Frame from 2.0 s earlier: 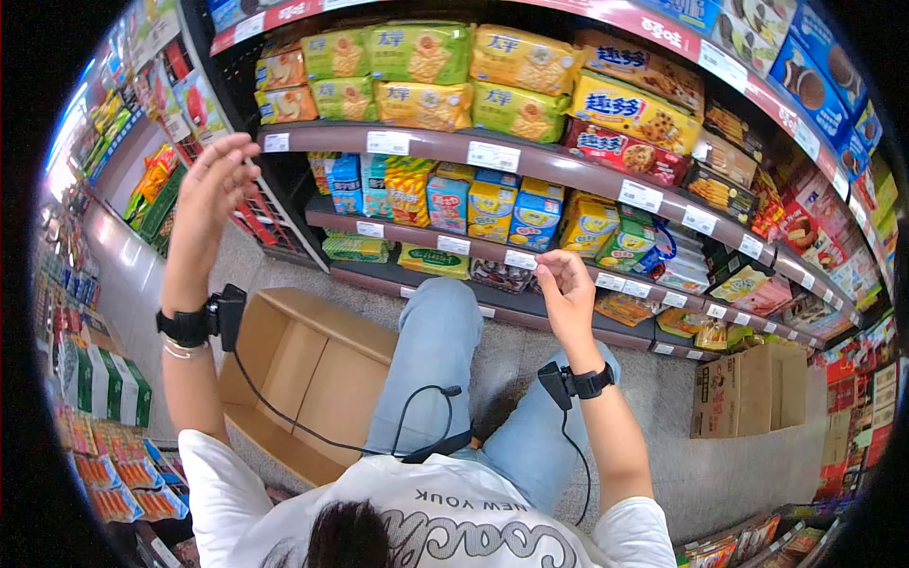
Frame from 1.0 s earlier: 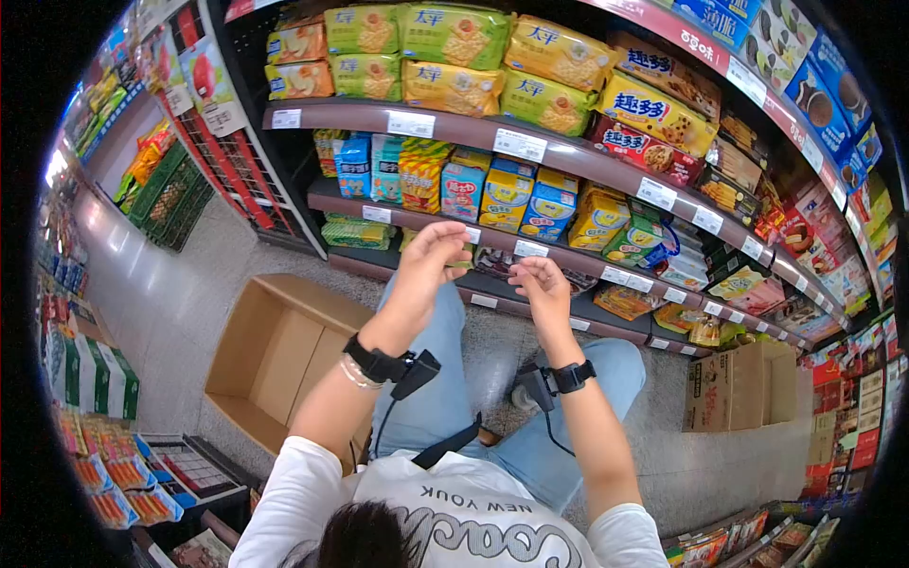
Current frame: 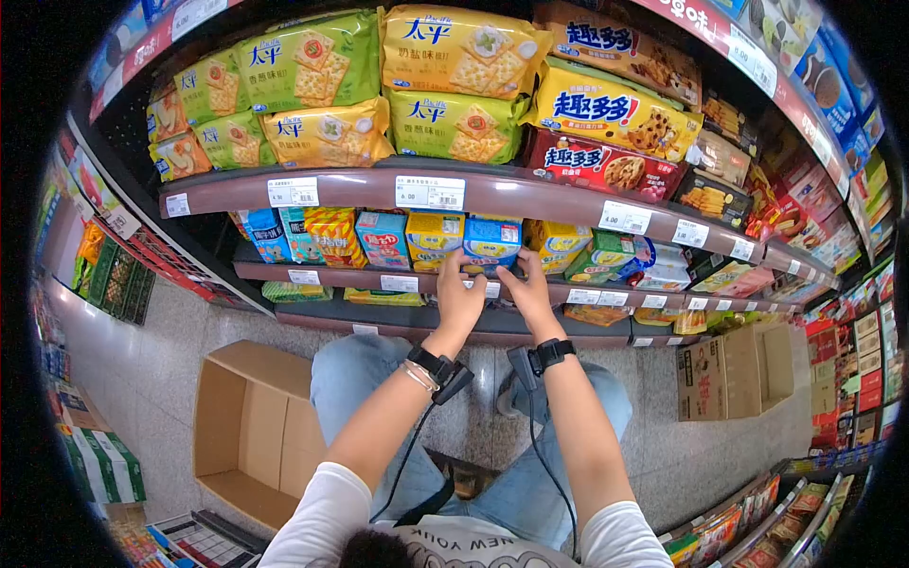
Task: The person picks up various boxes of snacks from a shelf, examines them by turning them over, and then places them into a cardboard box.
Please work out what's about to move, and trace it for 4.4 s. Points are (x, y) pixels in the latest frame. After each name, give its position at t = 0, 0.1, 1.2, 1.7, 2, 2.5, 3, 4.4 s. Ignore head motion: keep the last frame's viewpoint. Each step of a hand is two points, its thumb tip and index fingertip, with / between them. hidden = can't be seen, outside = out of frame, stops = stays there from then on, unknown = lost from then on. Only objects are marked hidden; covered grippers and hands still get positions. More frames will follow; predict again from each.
blue snack box: (491, 243) (490, 243) (496, 246) (507, 256) (503, 309) (500, 325) (462, 334) (478, 337)
left hand: (482, 280)/(462, 251) (481, 279)/(459, 251) (473, 275)/(462, 245) (460, 266)/(451, 238) (480, 311)/(479, 292) (479, 323)/(482, 309) (476, 355)/(468, 314) (442, 327)/(455, 301)
right hand: (497, 270)/(514, 253) (495, 269)/(515, 254) (506, 262)/(525, 237) (519, 266)/(541, 245) (528, 306)/(536, 289) (521, 330)/(526, 313) (471, 363)/(483, 327) (495, 370)/(510, 330)

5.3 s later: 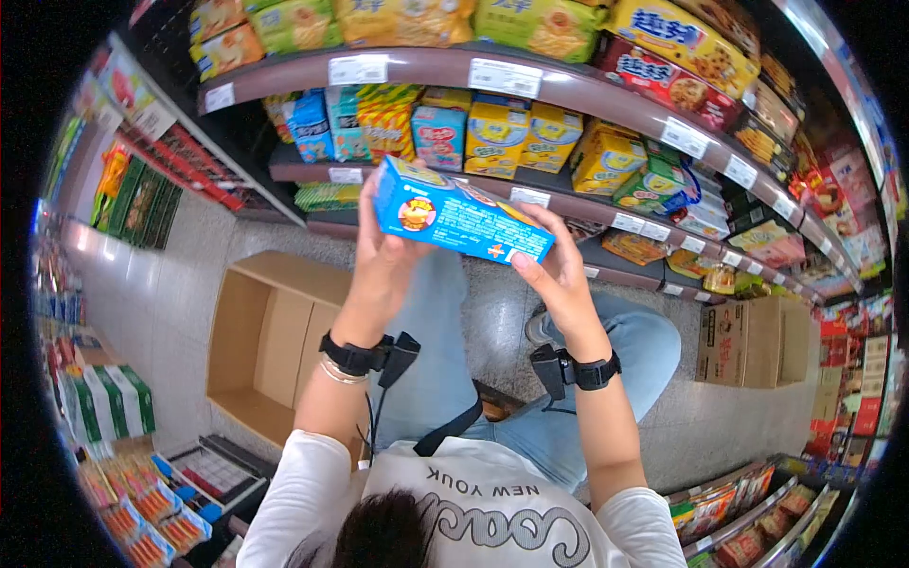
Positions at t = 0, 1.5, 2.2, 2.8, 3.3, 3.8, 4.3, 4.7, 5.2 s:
blue snack box: (462, 213) (351, 338) (363, 328) (350, 324) hidden hidden hidden hidden hidden
yellow snack box: (496, 139) (496, 139) (496, 139) (496, 139) (496, 139) (496, 138) (525, 177) (543, 234) (542, 234)
left hand: (400, 234)/(392, 168) (355, 331)/(353, 334) (370, 332)/(360, 332) (328, 288)/(331, 286) (466, 172)/(461, 157) (486, 150)/(470, 131) (500, 171)/(490, 163) (555, 251)/(527, 203) (556, 250)/(518, 197)
right hand: (510, 259)/(522, 207) (349, 344)/(355, 331) (357, 338)/(363, 335) (326, 278)/(324, 278) (532, 175)/(529, 163) (515, 153)/(527, 132) (545, 195)/(558, 179) (565, 250)/(589, 220) (572, 263)/(585, 230)

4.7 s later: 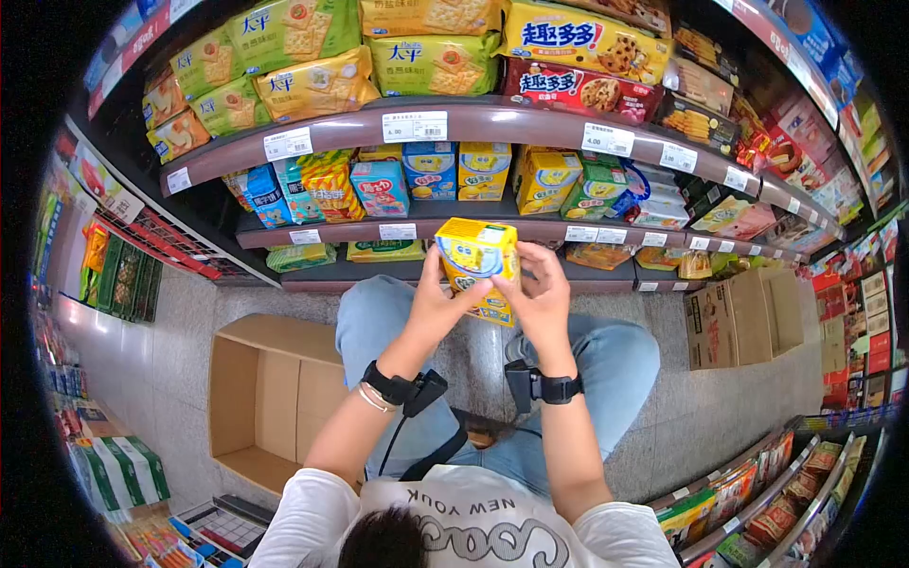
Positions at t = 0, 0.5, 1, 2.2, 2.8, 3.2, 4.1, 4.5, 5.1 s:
yellow snack box: (479, 267) (476, 268) (483, 267) (497, 269) (435, 275) (426, 276) (282, 373) (309, 392) (352, 396)
left hand: (486, 283)/(457, 241) (485, 282)/(445, 238) (467, 277)/(449, 243) (469, 293)/(469, 261) (399, 272)/(392, 244) (366, 272)/(382, 251) (275, 383)/(267, 362) (308, 407)/(304, 386) (347, 392)/(345, 388)
right hand: (498, 279)/(517, 246) (505, 291)/(511, 257) (530, 270)/(525, 245) (492, 293)/(526, 232) (469, 303)/(478, 259) (463, 294)/(477, 249) (290, 381)/(300, 354) (312, 396)/(327, 378) (359, 402)/(364, 402)

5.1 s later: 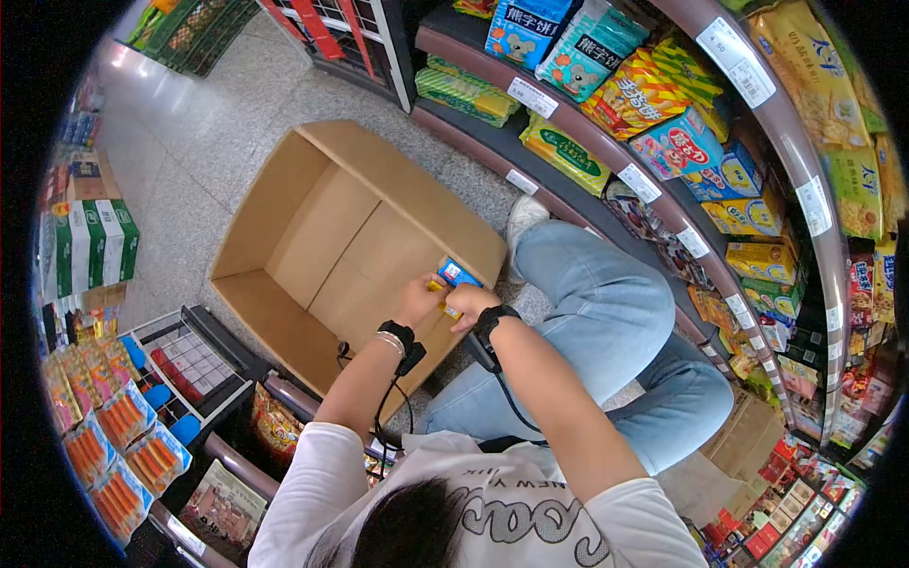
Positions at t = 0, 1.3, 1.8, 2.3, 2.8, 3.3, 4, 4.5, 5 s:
yellow snack box: (741, 214) (741, 214) (741, 214) (741, 214) (741, 214) (743, 218) (751, 252) (720, 308) (727, 302)
left hand: (445, 292)/(443, 284) (449, 283)/(439, 281) (451, 292)/(447, 289) (510, 219)/(493, 200) (758, 267)/(758, 232) (747, 242)/(746, 200) (755, 261)/(761, 229) (738, 318)/(739, 289) (748, 297)/(740, 280)
right hand: (445, 305)/(446, 303) (458, 295)/(458, 300) (457, 286)/(456, 292) (583, 228)/(575, 218) (772, 271)/(773, 257) (775, 246)/(795, 236) (773, 280)/(795, 274) (759, 314)/(763, 304) (733, 336)/(756, 297)

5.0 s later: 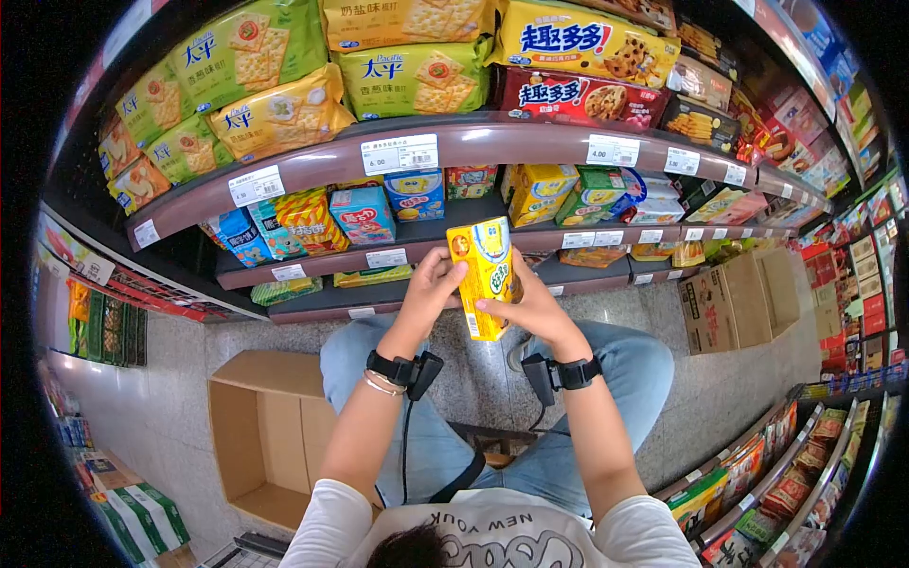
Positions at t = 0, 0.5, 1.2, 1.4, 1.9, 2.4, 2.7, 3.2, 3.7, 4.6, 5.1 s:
yellow snack box: (484, 277) (474, 288) (388, 296) (292, 348) (290, 444) (321, 459) (343, 449) (368, 437) stops
left hand: (465, 265)/(464, 255) (443, 258)/(445, 232) (345, 285)/(343, 250) (262, 348)/(258, 317) (297, 457)/(283, 432) (314, 452)/(316, 445) (348, 441)/(342, 437) (368, 432)/(357, 427) (364, 439)/(351, 437) (345, 323)/(329, 303) (417, 198)/(396, 174)
right hand: (481, 306)/(496, 247) (493, 328)/(501, 263) (406, 368)/(428, 260) (332, 405)/(331, 302) (308, 447)/(293, 417) (344, 465)/(335, 444) (357, 454)/(351, 443) (344, 419)/(343, 416) (341, 415)/(340, 411) (386, 283)/(378, 275) (447, 195)/(453, 173)

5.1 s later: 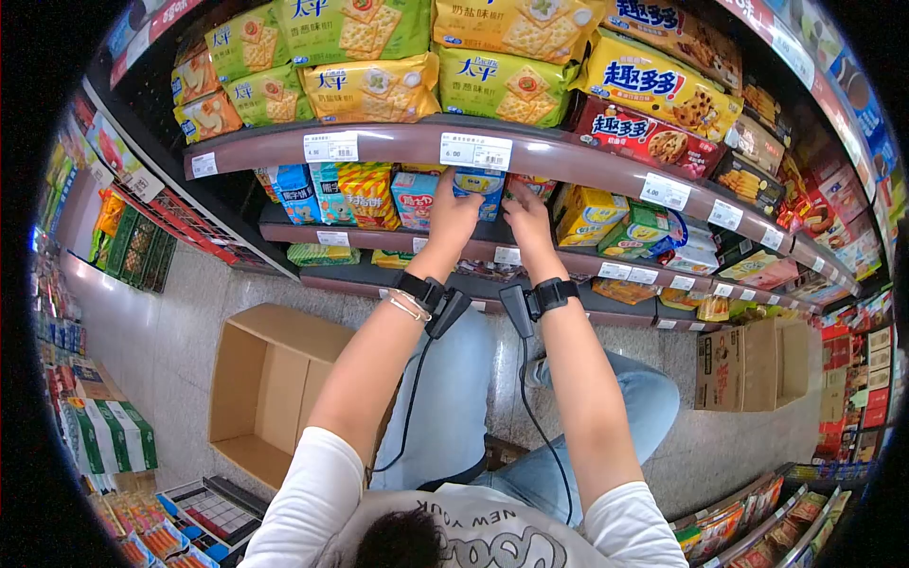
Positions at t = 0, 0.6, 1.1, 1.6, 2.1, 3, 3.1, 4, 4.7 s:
blue snack box: (480, 192) (491, 195) (524, 270) (518, 306) (498, 298) (383, 324) (353, 337) (332, 432) (362, 428)
left hand: (478, 195)/(462, 169) (472, 202)/(452, 169) (516, 275)/(492, 234) (522, 296)/(506, 251) (470, 282)/(455, 253) (341, 336)/(339, 281) (313, 352)/(306, 298) (324, 439)/(319, 425) (357, 434)/(350, 419)
right hand: (506, 200)/(514, 181) (506, 212)/(521, 187) (549, 256)/(558, 229) (539, 268)/(535, 246) (532, 326)/(534, 291) (405, 399)/(412, 307) (371, 402)/(372, 317) (333, 442)/(334, 432) (343, 413)/(349, 415)

